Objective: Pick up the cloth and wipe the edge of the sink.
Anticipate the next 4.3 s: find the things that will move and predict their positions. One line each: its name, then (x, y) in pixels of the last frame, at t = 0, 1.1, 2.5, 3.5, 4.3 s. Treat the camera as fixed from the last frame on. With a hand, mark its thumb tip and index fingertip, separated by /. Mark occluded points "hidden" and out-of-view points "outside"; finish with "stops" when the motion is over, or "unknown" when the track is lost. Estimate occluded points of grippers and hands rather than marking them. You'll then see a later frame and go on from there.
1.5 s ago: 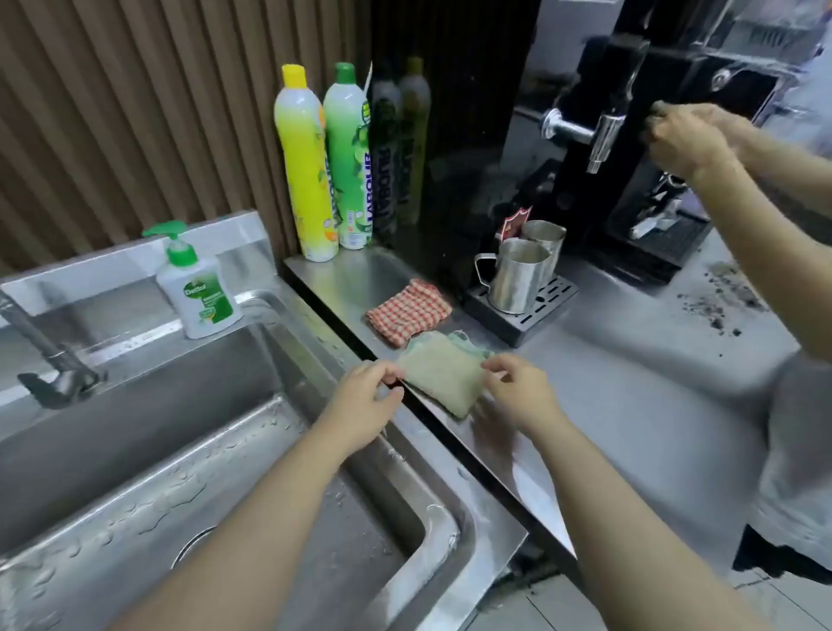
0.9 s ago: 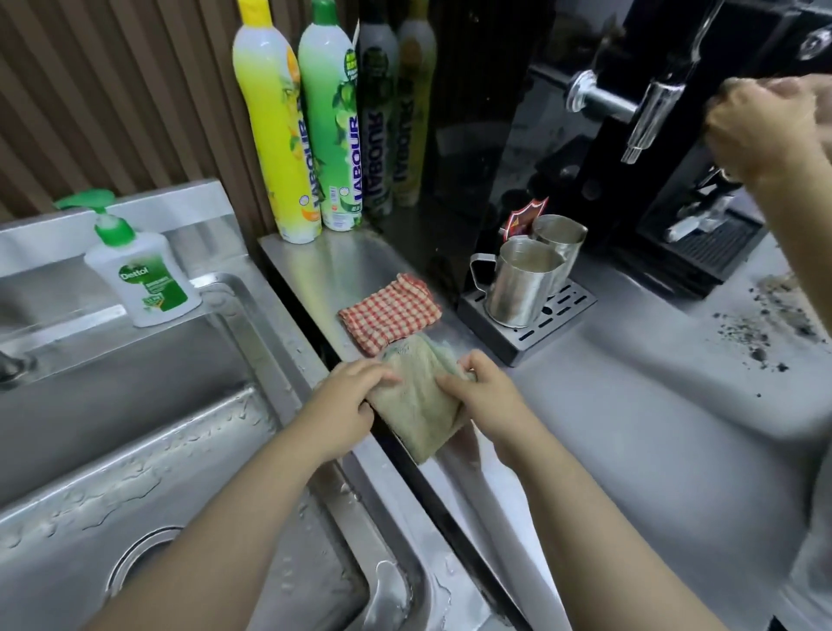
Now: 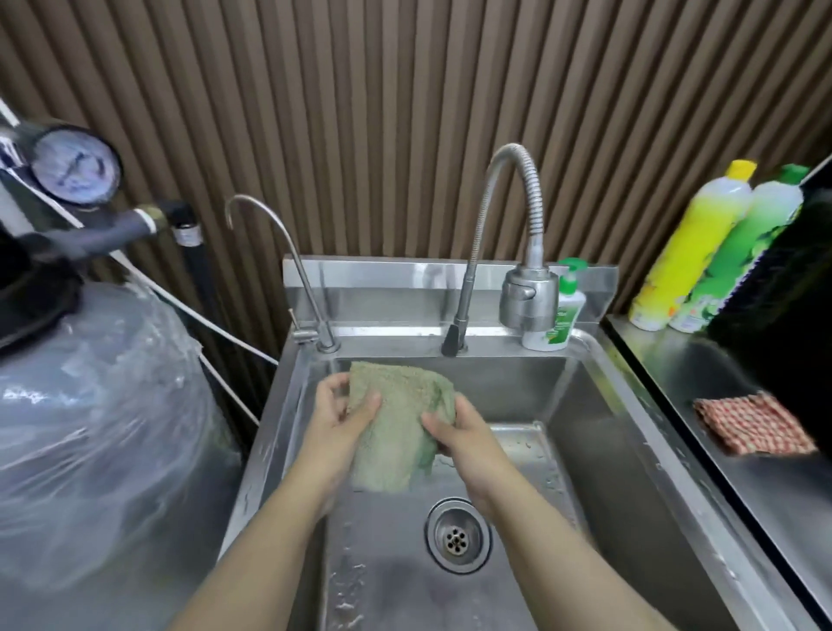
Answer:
light green cloth: (398, 424) (368, 334) (414, 334) (415, 337) (304, 280)
left hand: (376, 397)/(366, 382) (318, 364)/(310, 346) stops
right hand: (421, 418)/(419, 399) (331, 354)/(337, 326) (384, 347)/(396, 325) (393, 349)/(402, 335) (327, 311)/(293, 299)

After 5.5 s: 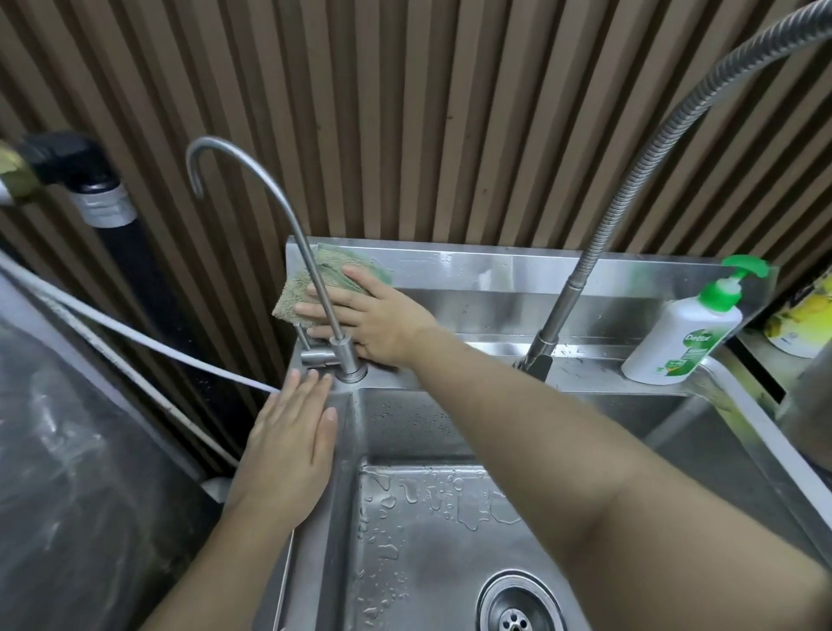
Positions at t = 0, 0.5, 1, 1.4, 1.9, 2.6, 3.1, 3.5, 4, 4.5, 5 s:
light green cloth: (328, 286) (498, 297) (530, 317) (573, 326) (481, 337) (432, 363) (410, 368) (291, 500) (283, 474) (319, 483) (335, 408)
left hand: (327, 408)/(324, 371) (327, 408)/(323, 373) (333, 409)/(325, 376) (334, 408)/(327, 374) (337, 408)/(328, 376) (332, 410)/(325, 379) (325, 425)/(319, 382) outside/(266, 613) outside/(263, 625) stops
right hand: (352, 344)/(311, 323) (440, 272)/(488, 273) (510, 295)/(536, 322) (539, 281)/(558, 314) (445, 365)/(462, 342) (367, 378)/(405, 337) (385, 395)/(384, 356) (275, 496)/(266, 454) (249, 512)/(244, 459) (310, 482)/(291, 438) (265, 416)/(252, 393)

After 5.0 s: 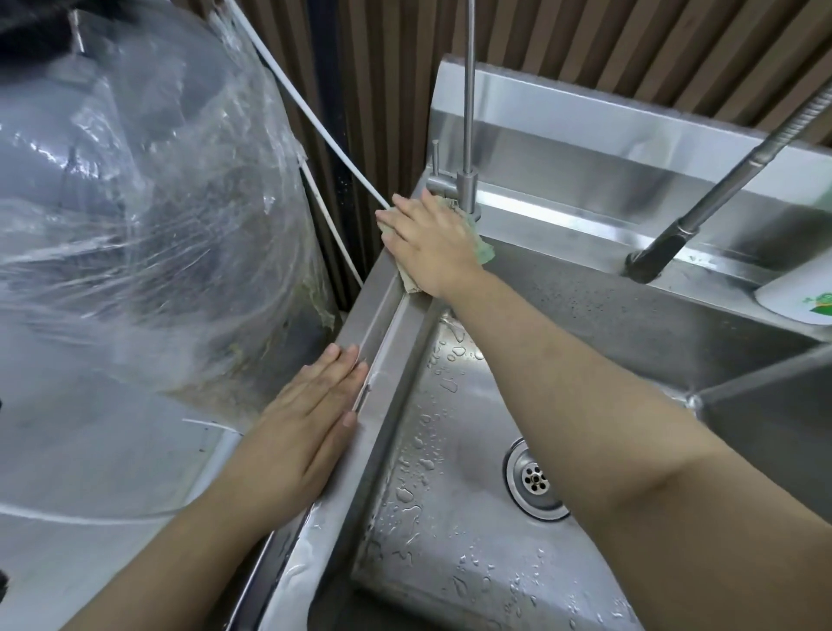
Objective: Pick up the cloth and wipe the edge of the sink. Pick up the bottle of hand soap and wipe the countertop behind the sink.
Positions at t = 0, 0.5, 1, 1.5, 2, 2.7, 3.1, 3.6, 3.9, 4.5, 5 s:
light green cloth: (445, 241) (423, 263) (369, 364) (338, 430) (293, 521) (329, 467) (282, 503) outside outside outside outside
left hand: (355, 413)/(366, 360) (329, 452)/(341, 389) (292, 595)/(309, 510) outside/(254, 585) outside outside outside outside outside outside outside/(272, 627)
right hand: (388, 226)/(378, 207) (386, 277)/(366, 250) (349, 404)/(306, 369) (323, 492)/(261, 461) (267, 565)/(224, 512) (326, 509)/(300, 455) (259, 545)/(231, 501) outside outside outside outside

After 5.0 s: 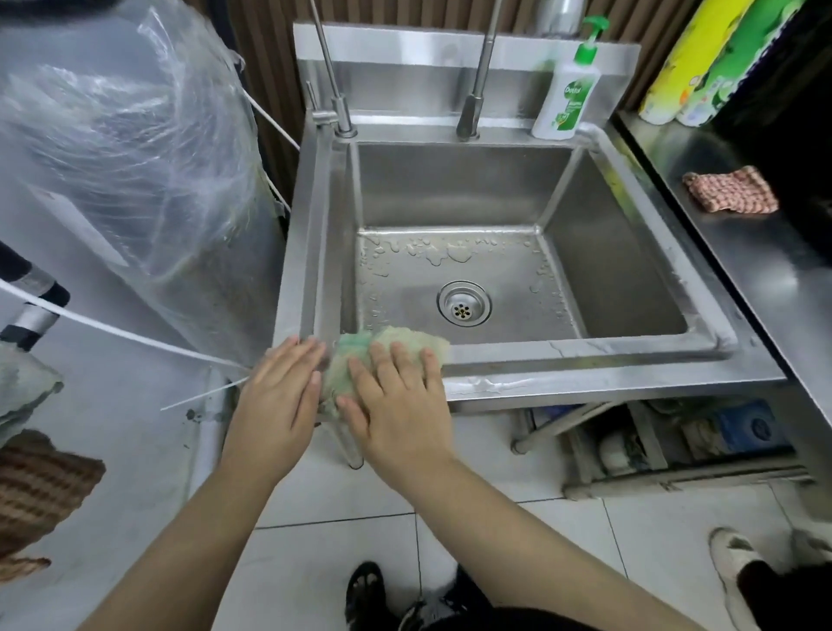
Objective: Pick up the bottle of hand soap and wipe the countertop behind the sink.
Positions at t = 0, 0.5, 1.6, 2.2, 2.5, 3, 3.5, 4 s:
light green cloth: (382, 368) (428, 361) (626, 363) (731, 334) (706, 289) (683, 268) (657, 238) (638, 197)
left hand: (315, 369)/(321, 348) (331, 385)/(333, 362) (525, 380)/(510, 352) (694, 371)/(683, 345) (692, 374)/(680, 349) (689, 373)/(678, 348) (696, 304)/(693, 289) (667, 283)/(689, 266)
right hand: (352, 397)/(365, 376) (411, 389)/(416, 368) (623, 376)/(611, 354) (746, 344)/(708, 309) (705, 306)/(675, 282) (676, 272)/(662, 246) (654, 242)/(639, 219) (639, 204)/(626, 184)

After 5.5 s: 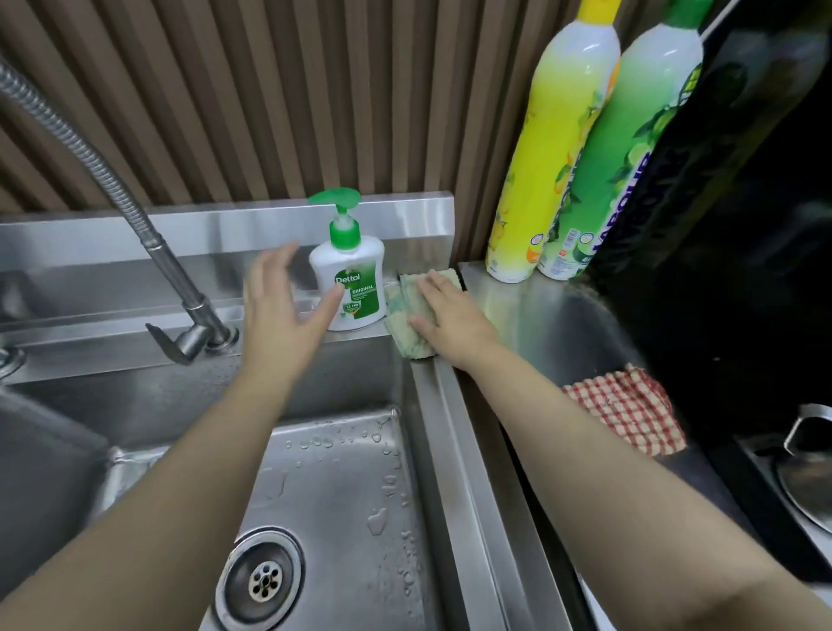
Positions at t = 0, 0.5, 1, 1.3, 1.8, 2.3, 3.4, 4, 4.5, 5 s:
light green cloth: (421, 311) (385, 315) (265, 325) (286, 335) (372, 309) (394, 300) (261, 314) (394, 315) (361, 266) (255, 247)
white hand soap bottle with green pump: (348, 278) (260, 328) (149, 424) (172, 419) (207, 418) (221, 410) (201, 421) (227, 408) (211, 420) (211, 415)
left hand: (345, 289)/(305, 246) (274, 329)/(247, 307) (169, 428)/(140, 415) (185, 433)/(155, 410) (230, 426)/(194, 403) (230, 425)/(209, 393) (214, 435)/(185, 407) (258, 423)/(217, 398) (229, 434)/(195, 402) (225, 430)/(195, 400)
right hand: (413, 317)/(419, 280) (360, 324)/(369, 289) (245, 343)/(237, 310) (269, 358)/(255, 316) (349, 340)/(362, 286) (405, 300)/(397, 280) (251, 345)/(233, 304) (384, 313)/(388, 284) (367, 266)/(368, 252) (289, 284)/(250, 246)

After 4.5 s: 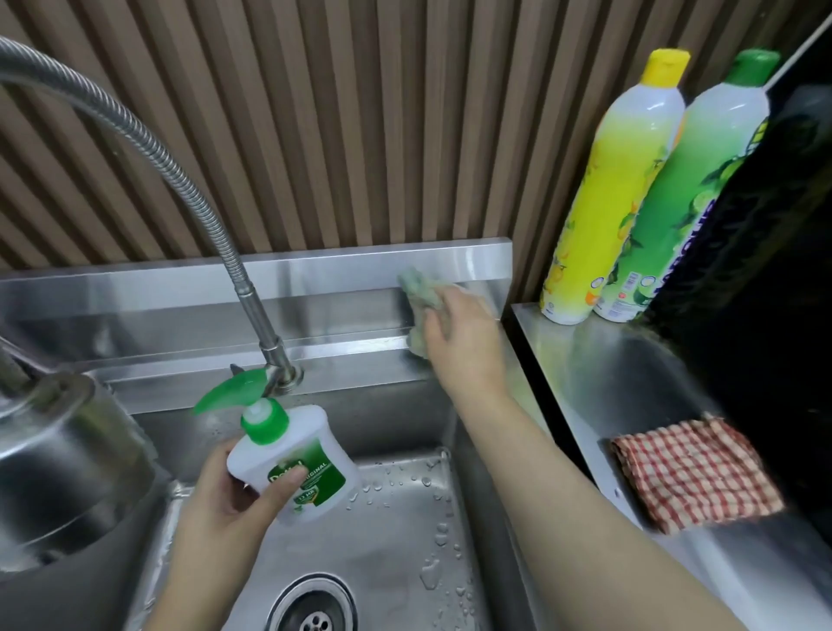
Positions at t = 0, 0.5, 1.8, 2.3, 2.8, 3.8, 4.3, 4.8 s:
light green cloth: (428, 310) (323, 290) (477, 268) (303, 322) (389, 352) (503, 405) (513, 428) (450, 531)
white hand soap bottle with green pump: (291, 461) (289, 454) (316, 468) (267, 481) (276, 476) (417, 328) (410, 328) (410, 328)
left hand: (306, 475)/(278, 443) (300, 471)/(276, 440) (325, 485)/(299, 449) (277, 501)/(252, 468) (286, 495)/(262, 462) (426, 331)/(406, 306) (401, 362)/(381, 348) (396, 578)/(415, 498)
right hand: (434, 310)/(433, 296) (352, 325)/(319, 290) (490, 302)/(452, 275) (310, 355)/(289, 311) (379, 386)/(371, 349) (483, 428)/(485, 380) (488, 457)/(545, 422) (471, 551)/(464, 519)

